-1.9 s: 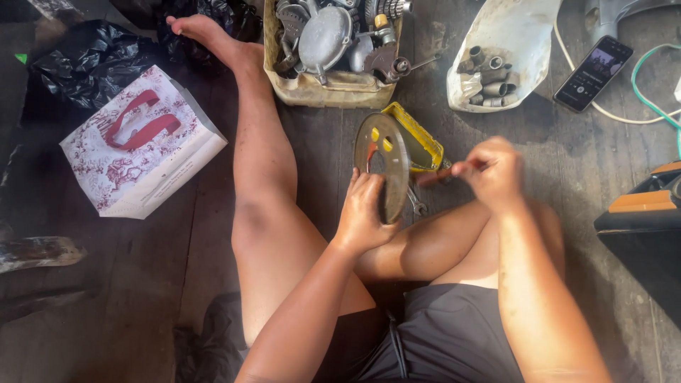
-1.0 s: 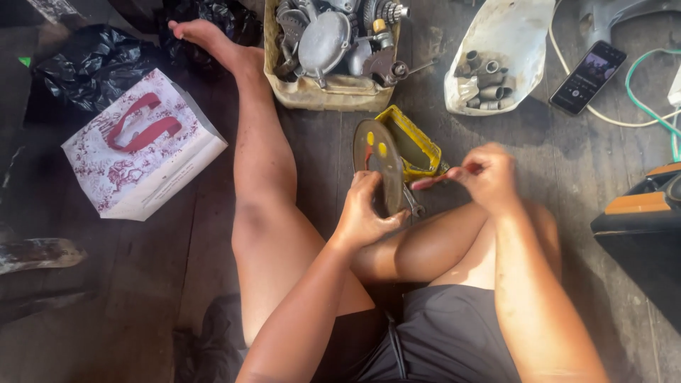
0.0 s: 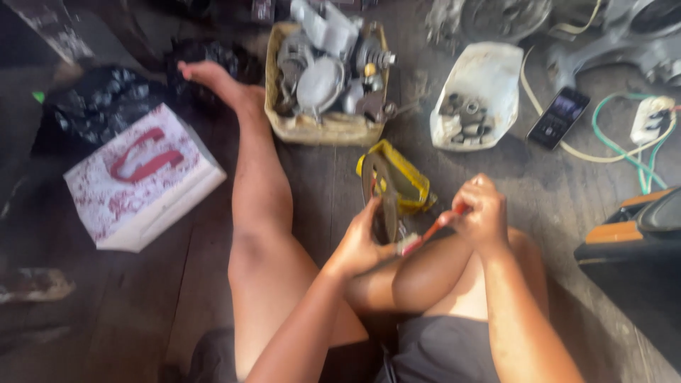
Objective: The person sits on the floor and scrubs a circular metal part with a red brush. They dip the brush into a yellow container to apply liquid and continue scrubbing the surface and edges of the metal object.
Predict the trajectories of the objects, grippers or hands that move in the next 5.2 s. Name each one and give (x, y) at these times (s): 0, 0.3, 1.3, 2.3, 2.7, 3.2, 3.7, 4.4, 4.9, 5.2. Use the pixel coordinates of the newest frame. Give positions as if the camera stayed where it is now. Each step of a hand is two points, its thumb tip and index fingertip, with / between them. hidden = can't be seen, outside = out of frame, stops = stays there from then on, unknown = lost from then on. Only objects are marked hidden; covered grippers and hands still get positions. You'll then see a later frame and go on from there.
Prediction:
round metal plate with holes: (380, 198) (376, 202) (365, 197) (376, 194) (374, 196) (373, 198) (371, 196) stops
red toothbrush: (434, 229) (442, 199) (428, 215) (416, 219) (407, 230) (435, 200) (440, 199) (409, 234) (422, 216) (407, 234)
left hand: (411, 252)/(395, 208) (406, 247)/(393, 215) (399, 241)/(378, 215) (395, 250)/(390, 220) (400, 251)/(391, 217) (392, 249)/(386, 218) (395, 245)/(385, 218) (402, 242)/(385, 216) (392, 241)/(377, 209) (395, 242)/(379, 212)
right hand: (433, 221)/(457, 216) (447, 190)/(469, 202) (425, 213)/(456, 211) (413, 216)/(442, 209) (403, 226)/(434, 217) (430, 199)/(463, 201) (438, 197)/(470, 200) (405, 232)/(438, 222) (420, 213)/(445, 206) (407, 230)/(436, 217)

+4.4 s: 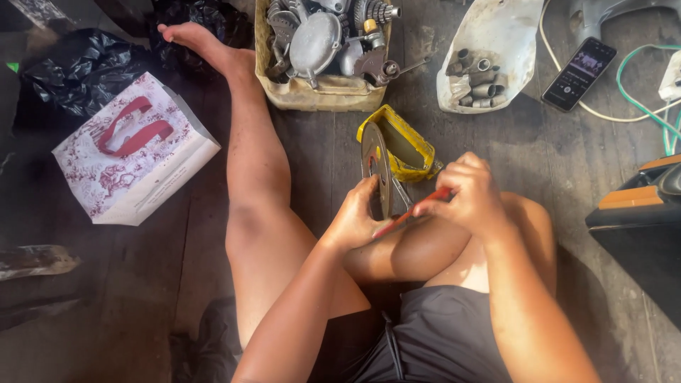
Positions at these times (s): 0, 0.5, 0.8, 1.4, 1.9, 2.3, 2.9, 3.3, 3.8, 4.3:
round metal plate with holes: (376, 170) (368, 166) (372, 166) (378, 173) (371, 170) (366, 169) (372, 172) (367, 170) (363, 165) (363, 162)
red toothbrush: (413, 212) (426, 192) (410, 211) (439, 167) (458, 157) (451, 161) (423, 203) (432, 200) (403, 213) (406, 208)
left hand: (405, 220)/(387, 193) (395, 219)/(379, 186) (398, 220)/(380, 189) (405, 216)/(393, 194) (406, 220)/(387, 192) (398, 217)/(378, 193) (403, 219)/(387, 197) (401, 220)/(382, 187) (398, 210)/(382, 176) (393, 206)/(381, 174)
right hand: (408, 210)/(444, 198) (425, 189)/(451, 180) (410, 207)/(441, 193) (439, 167)/(463, 169) (457, 163)/(479, 168) (451, 165)/(479, 165) (419, 197)/(454, 191) (429, 193)/(461, 189) (397, 210)/(432, 200) (400, 204)/(434, 194)

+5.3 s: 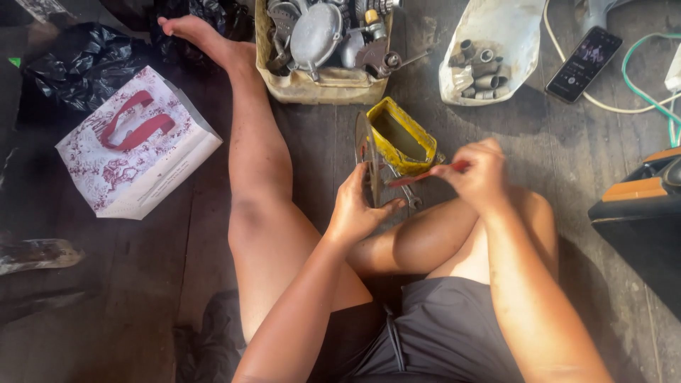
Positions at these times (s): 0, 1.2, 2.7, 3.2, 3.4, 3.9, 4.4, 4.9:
red toothbrush: (428, 174) (406, 195) (429, 186) (415, 202) (432, 167) (446, 162) (426, 185) (412, 213)
left hand: (404, 203)/(381, 165) (405, 200)/(382, 166) (393, 208)/(378, 172) (403, 212)/(386, 181) (398, 210)/(385, 191) (394, 196)/(374, 188) (392, 198)/(370, 185) (397, 200)/(375, 191)
right hand: (429, 171)/(457, 172) (404, 190)/(434, 181) (428, 182)/(463, 177) (416, 197)/(445, 188) (434, 161)/(465, 165) (451, 159)/(475, 165) (426, 181)/(457, 179) (412, 210)/(439, 196)

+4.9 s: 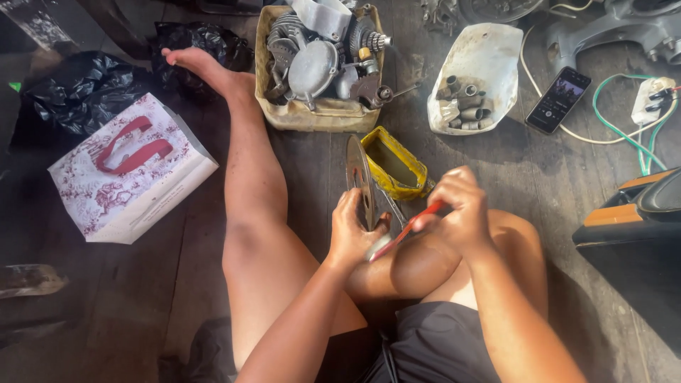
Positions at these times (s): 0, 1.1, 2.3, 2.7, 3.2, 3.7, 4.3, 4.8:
round metal plate with holes: (360, 182) (366, 179) (362, 194) (364, 197) (367, 191) (375, 188) stops
red toothbrush: (406, 230) (403, 212) (396, 192) (396, 192) (409, 172) (383, 199) (391, 184) (387, 184)
left hand: (392, 218)/(370, 209) (394, 216)/(375, 209) (361, 206)/(358, 200) (365, 203)/(360, 204) (355, 179)/(362, 182) (339, 179)/(352, 175) (331, 179)/(359, 183) (332, 179)/(359, 181)
right hand: (407, 227)/(431, 213) (405, 210)/(428, 202) (416, 210)/(407, 201) (419, 208)/(409, 197) (430, 195)/(419, 177) (415, 214)/(398, 200) (409, 205)/(397, 189) (407, 203)/(394, 188)

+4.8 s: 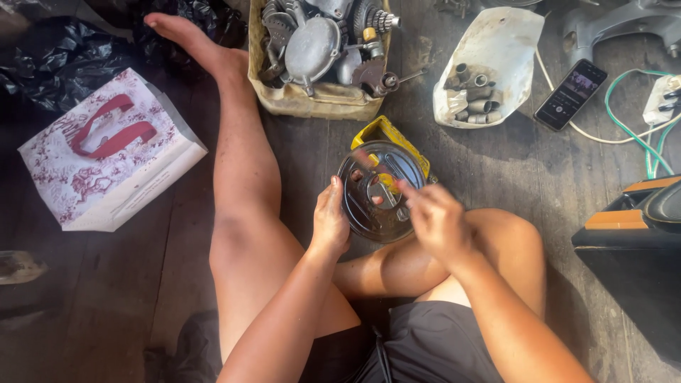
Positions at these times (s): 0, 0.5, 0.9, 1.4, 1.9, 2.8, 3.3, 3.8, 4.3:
round metal plate with holes: (382, 191) (384, 192) (343, 172) (335, 168) (367, 182) (377, 189) (378, 191) (378, 201) (380, 199)
red toothbrush: (392, 181) (381, 190) (412, 185) (387, 211) (362, 204) (387, 188) (431, 154) (424, 168) (394, 190)
left hand: (335, 174)/(363, 177) (344, 176)/(366, 181) (288, 168)/(316, 162) (277, 170)/(304, 161) (324, 160)/(343, 169) (331, 167)/(344, 176) (329, 196)/(347, 179) (341, 212)/(361, 182) (347, 196)/(351, 182)
right hand: (411, 203)/(398, 186) (402, 215)/(390, 200) (436, 214)/(424, 198) (422, 230)/(405, 219) (392, 223)/(379, 212) (408, 210)/(400, 203) (439, 189)/(437, 169) (437, 195)/(434, 177) (419, 210)/(408, 195)

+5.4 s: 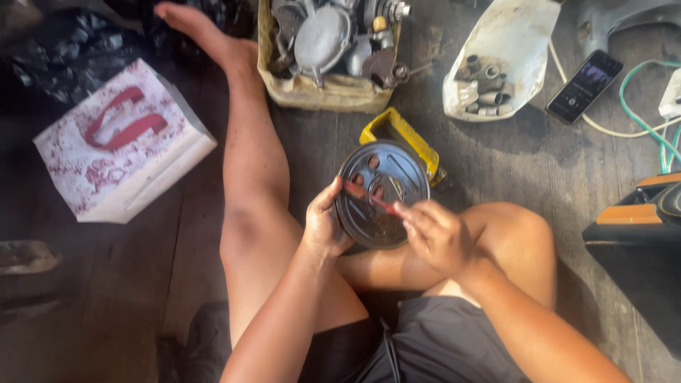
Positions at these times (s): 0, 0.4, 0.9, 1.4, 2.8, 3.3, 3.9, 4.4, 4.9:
red toothbrush: (381, 203) (408, 168) (402, 184) (389, 191) (397, 180) (397, 179) (383, 200) (378, 208) (383, 189)
right hand: (407, 222)/(400, 214) (431, 191)/(423, 182) (428, 203)/(417, 197) (417, 207)/(408, 200) (424, 201)/(414, 190) (424, 200)/(413, 188) (414, 214)/(405, 206) (408, 221)/(399, 213) (412, 206)/(404, 197)

